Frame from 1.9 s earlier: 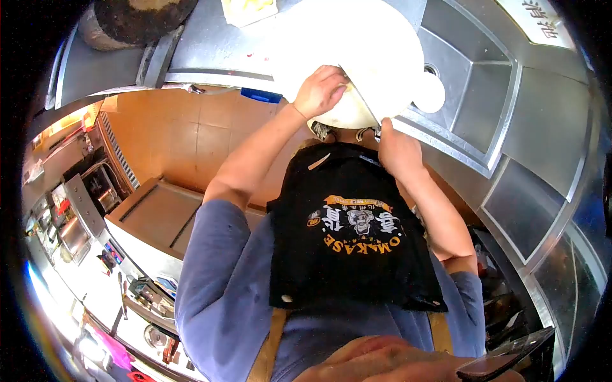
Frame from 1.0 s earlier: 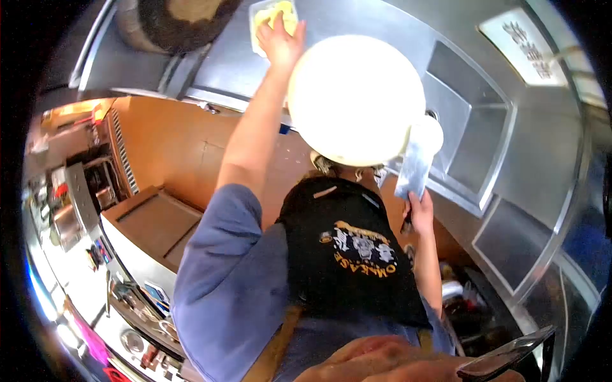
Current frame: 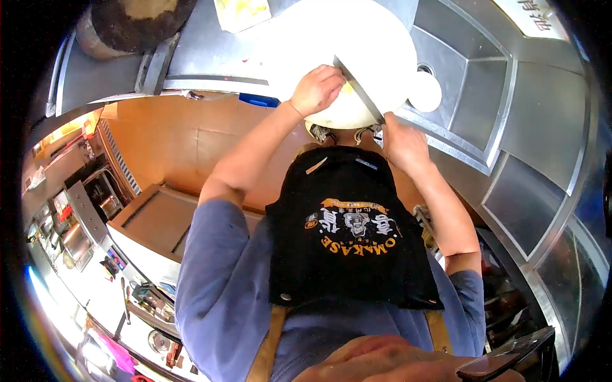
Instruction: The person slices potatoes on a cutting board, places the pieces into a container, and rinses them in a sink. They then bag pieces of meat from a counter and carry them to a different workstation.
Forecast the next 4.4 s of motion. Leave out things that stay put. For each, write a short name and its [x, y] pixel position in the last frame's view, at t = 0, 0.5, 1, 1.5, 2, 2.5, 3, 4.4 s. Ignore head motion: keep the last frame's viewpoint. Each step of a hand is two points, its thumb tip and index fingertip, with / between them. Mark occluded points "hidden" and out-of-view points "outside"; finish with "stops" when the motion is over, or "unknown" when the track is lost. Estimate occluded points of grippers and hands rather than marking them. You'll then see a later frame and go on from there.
steel cleaver: [361, 92] [360, 84] [368, 93] [364, 93] [360, 115] [418, 77] [487, 150] [368, 69]
peeled potato half: [345, 87] [345, 82] [346, 85] [345, 89] [352, 68] hidden hidden hidden
peeled yellow potato: hidden hidden hidden hidden hidden [443, 83] [420, 90] [345, 80]
left hand: [338, 88]/[342, 82] [334, 88]/[343, 77] [347, 92]/[344, 74] [344, 92]/[346, 84] [357, 72]/[352, 56] outside [421, 101]/[427, 90] [347, 86]/[349, 74]
right hand: [391, 132]/[392, 125] [383, 126]/[389, 120] [388, 136]/[394, 129] [386, 130]/[392, 123] [363, 124]/[360, 125] [425, 106]/[420, 103] [484, 166]/[482, 165] [400, 105]/[404, 100]

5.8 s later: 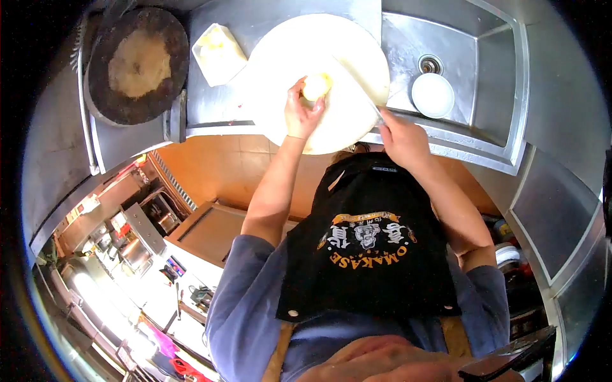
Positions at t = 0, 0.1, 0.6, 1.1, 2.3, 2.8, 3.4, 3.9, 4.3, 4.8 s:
steel cleaver: [361, 94] [360, 94] [345, 101] [329, 78] [306, 113] [297, 106] [325, 83] [315, 100] [311, 91] [337, 118]
peeled yellow potato: [317, 86] [317, 86] [317, 86] [316, 86] [295, 120] [294, 118] [308, 101] [308, 107] [301, 108] [299, 122]
left hand: [322, 97]/[304, 85] [323, 96]/[304, 83] [323, 97]/[308, 82] [323, 96]/[307, 81] [307, 118]/[301, 112] [303, 115]/[297, 109] [327, 101]/[315, 89] [313, 108]/[310, 102] [307, 109]/[305, 96] [312, 127]/[301, 109]
right hand: [383, 128]/[381, 109] [385, 133]/[380, 114] [375, 146]/[371, 126] [355, 122]/[355, 107] [349, 139]/[347, 128] [336, 130]/[339, 122] [354, 106]/[359, 97] [354, 129]/[356, 119] [346, 116]/[351, 107] [363, 153]/[369, 145]

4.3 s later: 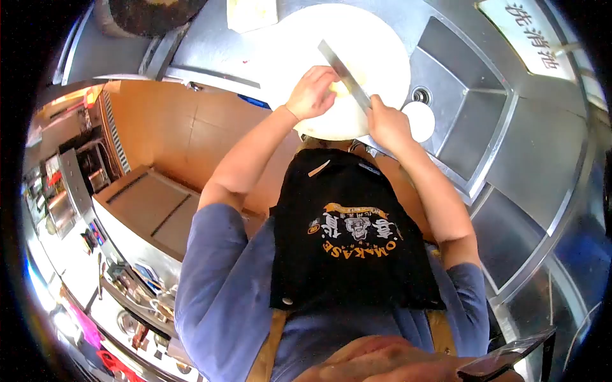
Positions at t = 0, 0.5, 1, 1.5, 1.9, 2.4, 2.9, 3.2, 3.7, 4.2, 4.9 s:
steel cleaver: [346, 76] [360, 111] [342, 111] [389, 131] [404, 139] [390, 126] [344, 102] [344, 102] [380, 113] [347, 110] [371, 139]
peeled yellow potato: [338, 88] [325, 99] [325, 105] [338, 88] [246, 2] hidden hidden hidden hidden hidden hidden
peeled potato half: [358, 74] [358, 74] [358, 74] [350, 72] [344, 71] [337, 69] [331, 98] [330, 98] [327, 88] [331, 102] [331, 100]
left hand: [331, 91]/[338, 78] [326, 110]/[325, 89] [322, 107]/[327, 99] [340, 105]/[341, 89] [263, 9]/outside [350, 81]/[344, 63] [328, 99]/[334, 93] [327, 97]/[332, 93] [325, 94]/[339, 81] [330, 104]/[333, 96] [335, 104]/[336, 86]
right hand: [371, 113]/[376, 106] [373, 151]/[379, 145] [356, 152]/[363, 148] [385, 164]/[390, 157] [395, 173]/[398, 165] [388, 158]/[388, 157] [358, 145]/[365, 140] [361, 145]/[366, 137] [381, 148]/[388, 144] [360, 154]/[367, 148] [376, 157]/[378, 147]

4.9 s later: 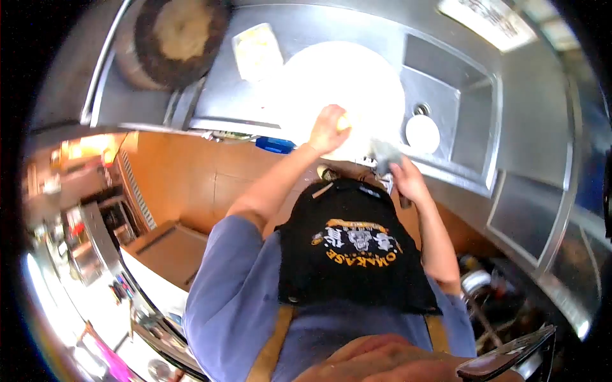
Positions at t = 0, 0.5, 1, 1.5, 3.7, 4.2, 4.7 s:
steel cleaver: [384, 153] [324, 113] [365, 119] [356, 101] [350, 96] stops
rectangular plastic container of potato pieces: [257, 52] [257, 52] [257, 50] [257, 52] hidden hidden [442, 105]
peeled potato half: [343, 121] [306, 68] hidden hidden hidden hidden hidden
left hand: [347, 129]/[344, 113] [310, 71]/[305, 62] [258, 73]/[253, 68] [244, 73]/[249, 77] unknown
right hand: [392, 165]/[392, 157] [329, 124]/[330, 125] [379, 144]/[382, 140] [374, 129]/[374, 122] unknown

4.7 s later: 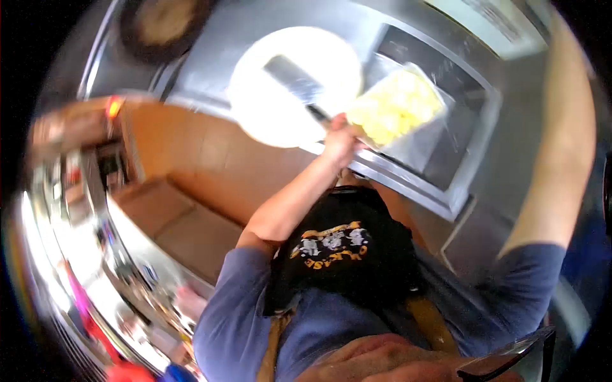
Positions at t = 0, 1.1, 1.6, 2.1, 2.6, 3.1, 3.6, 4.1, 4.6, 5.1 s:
rectangular plastic container of potato pieces: [396, 106] [169, 263] [158, 261] stops
small white bowl: [395, 138] [395, 138] [395, 138] [384, 119] [474, 111] [403, 126] [265, 176] [183, 286] stops
left hand: [355, 132]/[349, 116] [175, 273]/[175, 270] [178, 234]/[181, 232] [230, 225]/[228, 223] [259, 178]/[258, 174] [320, 161]/[322, 153] [265, 185]/[261, 165] [193, 284]/[194, 283] [197, 267]/[199, 264] [271, 148]/[280, 145]

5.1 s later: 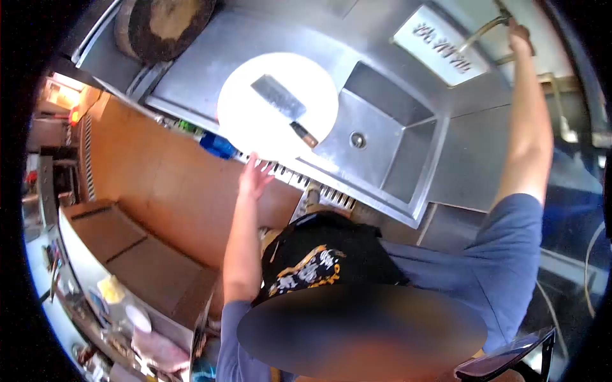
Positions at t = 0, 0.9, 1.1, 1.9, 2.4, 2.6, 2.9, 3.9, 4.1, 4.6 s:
steel cleaver: [282, 101] [282, 101] [282, 101] [362, 102] [354, 139] [356, 153] [351, 153] [331, 115] [307, 125] [318, 139]
round white cutting board: [277, 106] [277, 106] [277, 106] [277, 106] [277, 106] [277, 106] [277, 106] [277, 106] [286, 127] [297, 141]
metal faucet: [490, 28] [478, 25] [478, 25] [478, 25] [478, 25] [478, 25] [478, 25] [478, 25] [478, 25] [479, 19]
left hand: [253, 156]/[257, 158] [283, 181]/[284, 185] [284, 181]/[282, 185] [263, 259]/[270, 264] [264, 263]/[266, 265] [256, 252]/[256, 254] [263, 263]/[263, 266] [274, 195]/[275, 195] [283, 173]/[282, 170] [300, 184]/[297, 184]
right hand: [507, 20]/[511, 32] [429, 70]/[428, 72] [396, 84]/[393, 85] [367, 127]/[370, 115] [368, 159]/[365, 151] [373, 172]/[369, 163] [367, 163]/[364, 161] [348, 157]/[345, 143] [348, 142]/[342, 131] [456, 36]/[453, 30]

